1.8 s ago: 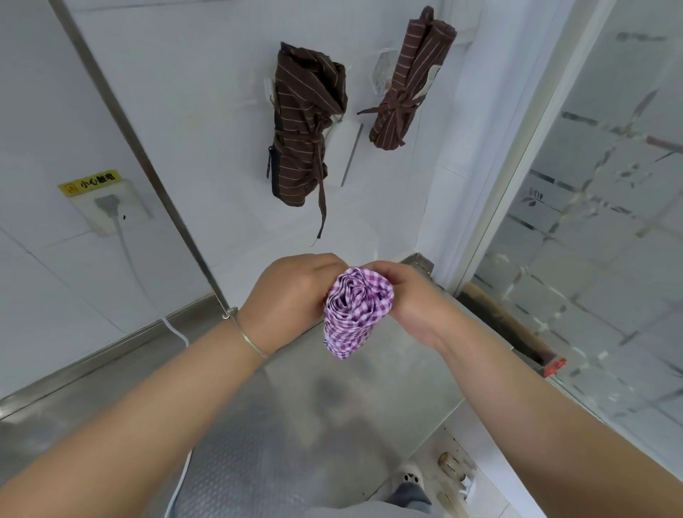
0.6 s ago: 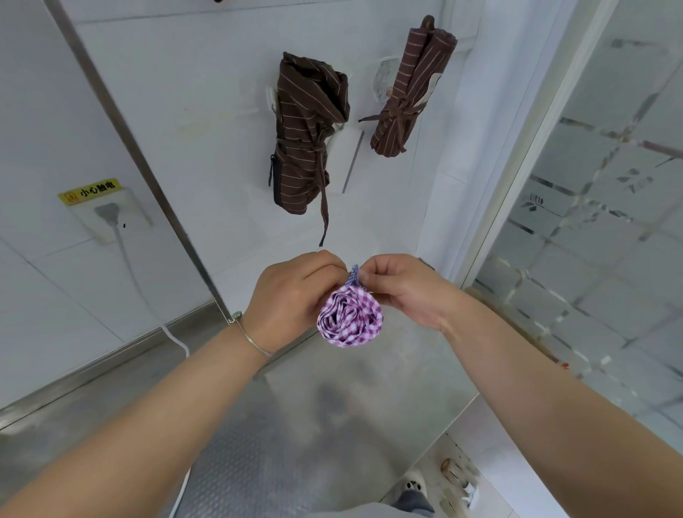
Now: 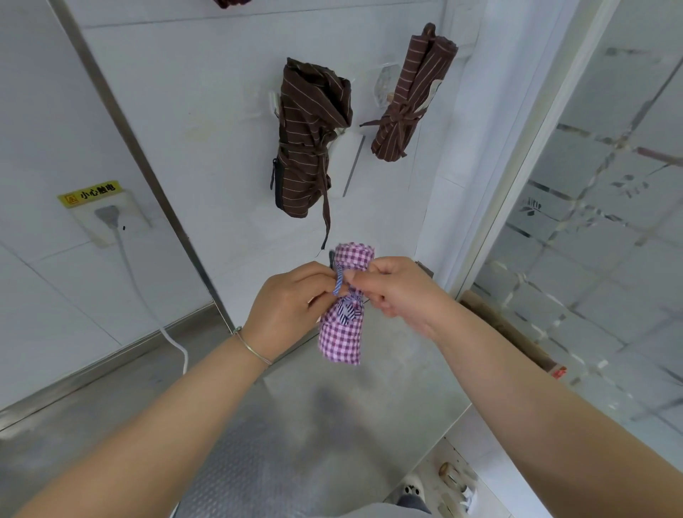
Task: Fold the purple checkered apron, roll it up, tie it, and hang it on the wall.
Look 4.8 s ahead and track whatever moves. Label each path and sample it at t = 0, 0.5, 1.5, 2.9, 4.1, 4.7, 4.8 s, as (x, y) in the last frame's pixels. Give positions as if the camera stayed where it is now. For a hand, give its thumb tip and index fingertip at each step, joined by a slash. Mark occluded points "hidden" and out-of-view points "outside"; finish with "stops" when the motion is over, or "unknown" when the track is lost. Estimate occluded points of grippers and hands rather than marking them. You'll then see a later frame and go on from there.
rolled purple checkered apron: (347, 304) (351, 298) (340, 368) (325, 396) (327, 385) stops
left hand: (340, 285)/(340, 285) (336, 274)/(340, 276) (352, 323)/(349, 319) (334, 375)/(337, 377) (320, 372)/(320, 383) (315, 393)/(322, 395) (316, 398)/(323, 400)
right hand: (346, 275)/(377, 286) (367, 264)/(385, 285) (376, 272)/(398, 291) (322, 394)/(328, 394) (330, 370)/(333, 375) (351, 364)/(347, 368) (354, 367)/(350, 372)

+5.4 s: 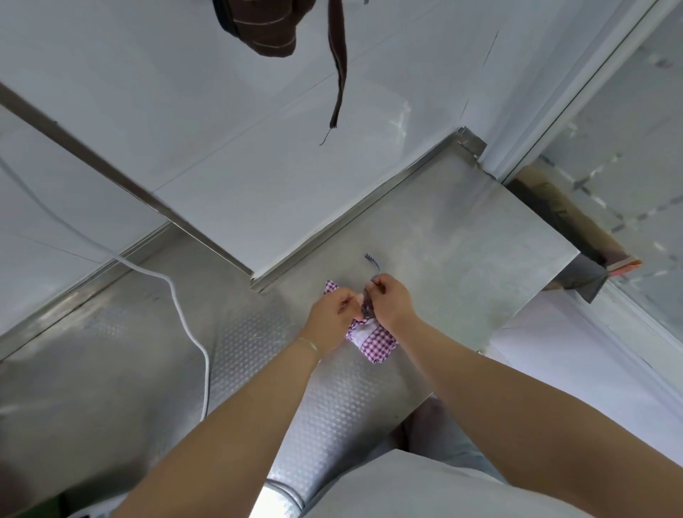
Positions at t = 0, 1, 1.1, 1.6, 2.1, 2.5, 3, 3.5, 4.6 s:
rolled purple checkered apron: (361, 323) (359, 325) (359, 325) (345, 335) (343, 336) (339, 330) stops
left hand: (360, 296)/(361, 311) (350, 308)/(351, 315) (350, 308)/(349, 315) (339, 294)/(337, 301) (338, 297)/(330, 306) (334, 289)/(336, 306) (338, 325)/(336, 317) (328, 323)/(330, 322) (325, 327)/(324, 331)
right hand: (371, 283)/(368, 292) (356, 315)/(355, 304) (357, 317)/(357, 305) (350, 316)/(351, 306) (346, 312)/(346, 316) (346, 316)/(346, 314) (345, 316)/(347, 318) (341, 320)/(341, 327) (346, 321)/(354, 331)

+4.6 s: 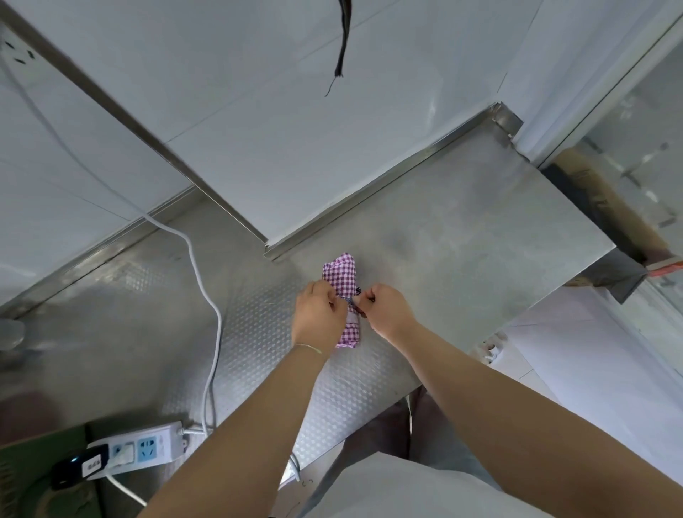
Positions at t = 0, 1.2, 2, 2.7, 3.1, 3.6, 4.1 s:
rolled purple checkered apron: (344, 300) (384, 271) outside hidden hidden hidden hidden
left hand: (332, 299)/(331, 302) (372, 268)/(365, 250) outside unknown
right hand: (353, 295)/(361, 305) (394, 263)/(389, 280) outside unknown

